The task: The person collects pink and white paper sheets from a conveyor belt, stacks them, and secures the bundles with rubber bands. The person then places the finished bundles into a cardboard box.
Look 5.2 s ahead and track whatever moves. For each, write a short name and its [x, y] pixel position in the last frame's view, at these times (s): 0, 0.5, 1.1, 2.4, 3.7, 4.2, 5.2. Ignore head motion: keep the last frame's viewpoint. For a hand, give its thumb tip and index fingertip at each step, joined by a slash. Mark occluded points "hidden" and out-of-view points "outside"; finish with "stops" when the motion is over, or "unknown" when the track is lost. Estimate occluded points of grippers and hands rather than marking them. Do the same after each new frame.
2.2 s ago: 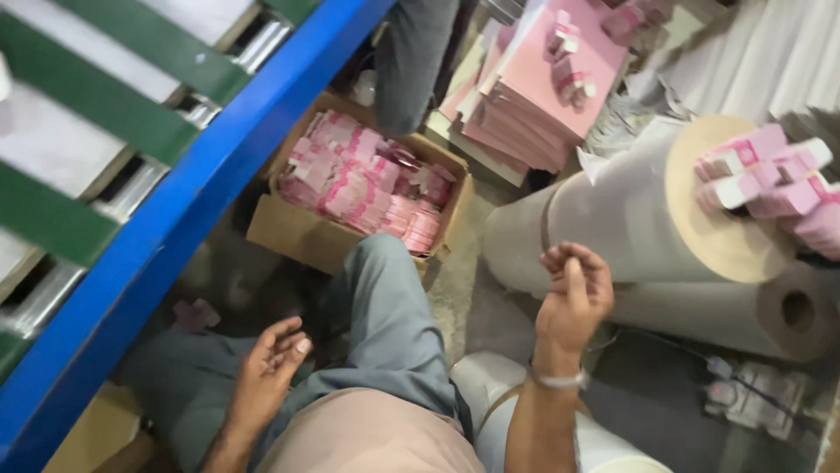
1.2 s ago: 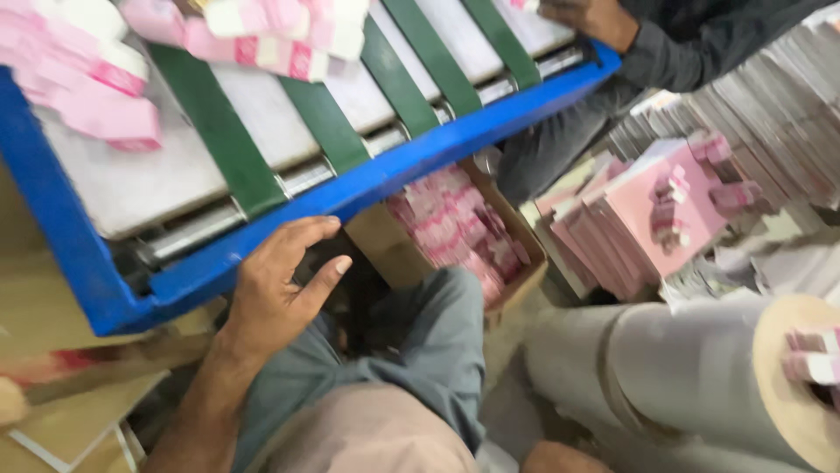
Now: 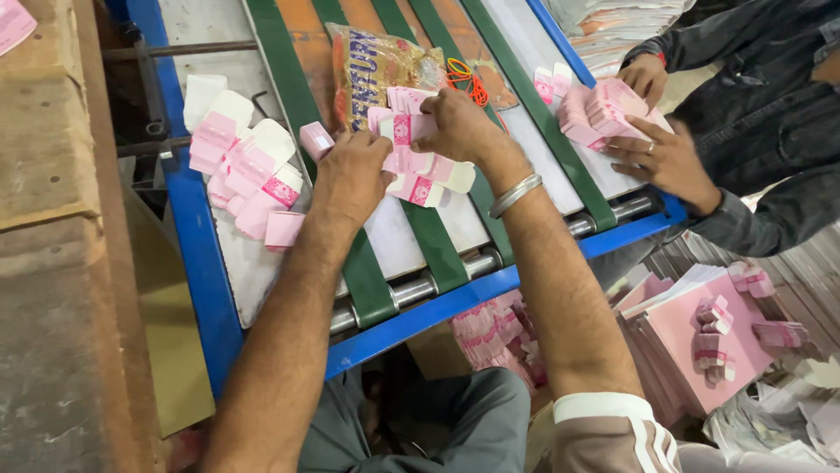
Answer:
stack of pink and white paper sheets: [417, 160] [414, 141] [396, 165] [417, 170] [420, 188] [426, 192] [442, 200]
small batch of pink and white paper sheets: [409, 101] [409, 101] [409, 101] [409, 101] [409, 101] [409, 101] [406, 138]
left hand: [393, 180]/[388, 152] [401, 150]/[378, 93] [382, 197]/[371, 135] [399, 186]/[391, 146] [409, 217]/[399, 141] [429, 230]/[416, 158] [426, 224]/[421, 185]
right hand: [417, 149]/[426, 110] [428, 138]/[427, 122] [408, 157]/[410, 136] [431, 172]/[429, 161] [426, 217]/[419, 154] [432, 222]/[417, 160] [434, 143]/[436, 118]

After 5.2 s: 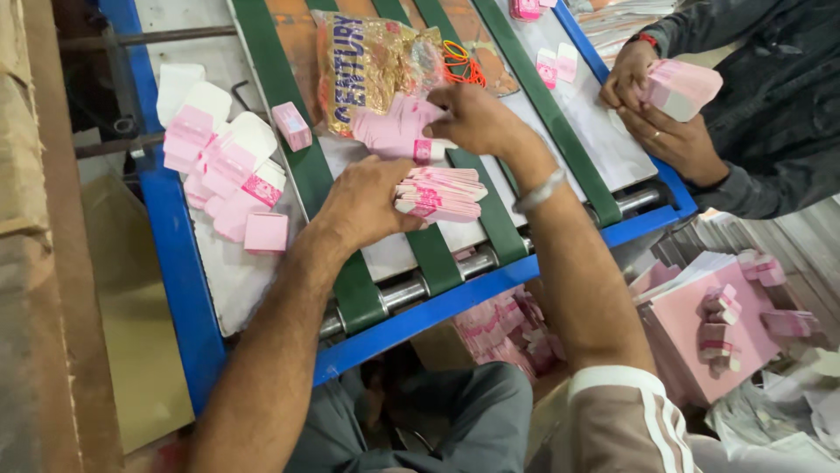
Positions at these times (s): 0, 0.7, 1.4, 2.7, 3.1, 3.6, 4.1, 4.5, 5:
stack of pink and white paper sheets: [440, 193] [421, 186] [435, 198] [445, 188] [424, 193] [431, 193] [447, 190] stops
left hand: [422, 225]/[416, 183] [412, 226]/[393, 122] [423, 237]/[401, 153] [421, 239]/[399, 154] [422, 239]/[400, 154] [429, 233]/[400, 145] [430, 237]/[393, 137] [434, 227]/[395, 136] [435, 234]/[418, 172]
right hand: [430, 135]/[433, 107] [428, 223]/[428, 162] [449, 234]/[446, 152] [450, 225]/[490, 143] [437, 227]/[431, 140] [439, 228]/[429, 145] [481, 193]/[481, 145] [474, 178]/[468, 148] [475, 180]/[462, 165]

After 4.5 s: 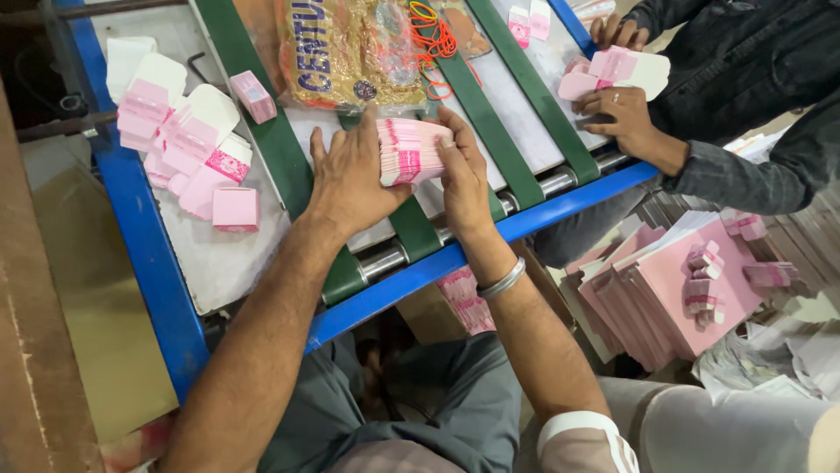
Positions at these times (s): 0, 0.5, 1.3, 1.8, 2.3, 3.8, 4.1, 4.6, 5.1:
stack of pink and white paper sheets: [412, 151] [413, 156] [430, 171] [432, 167] stops
left hand: [409, 194]/[363, 102] [410, 200]/[388, 137] [393, 179]/[398, 145] [399, 180]/[396, 144] [402, 179]/[401, 144] [408, 173]/[406, 140] [407, 176]/[406, 140] [411, 176]/[406, 141] [413, 173]/[406, 143]
right hand: [445, 139]/[439, 112] [446, 142]/[433, 128] [439, 228]/[451, 203] [431, 234]/[429, 204] [434, 236]/[430, 208] [428, 233]/[435, 202] [427, 234]/[432, 210] [425, 233]/[437, 204] [421, 233]/[437, 196]

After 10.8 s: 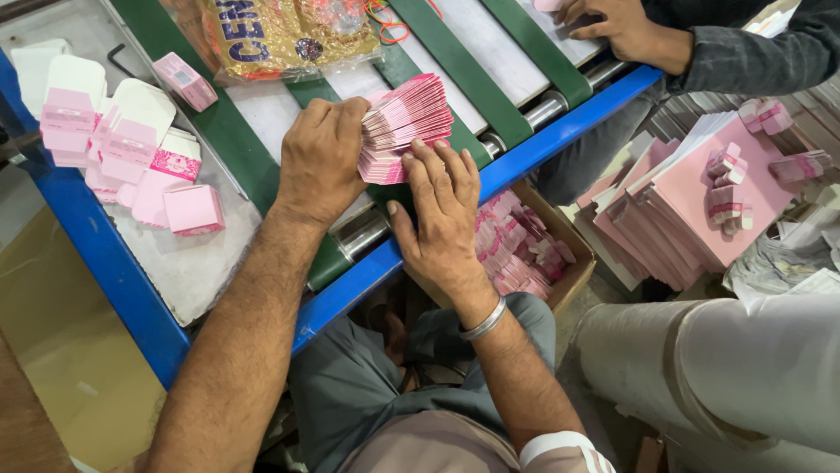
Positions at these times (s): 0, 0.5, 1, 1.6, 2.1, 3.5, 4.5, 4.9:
right hand: [393, 207]/[406, 154] [390, 209]/[410, 155] [386, 210]/[413, 143] [386, 209]/[410, 144] [387, 208]/[409, 145] [388, 209]/[406, 154] [383, 208]/[412, 134] [384, 207]/[410, 145]

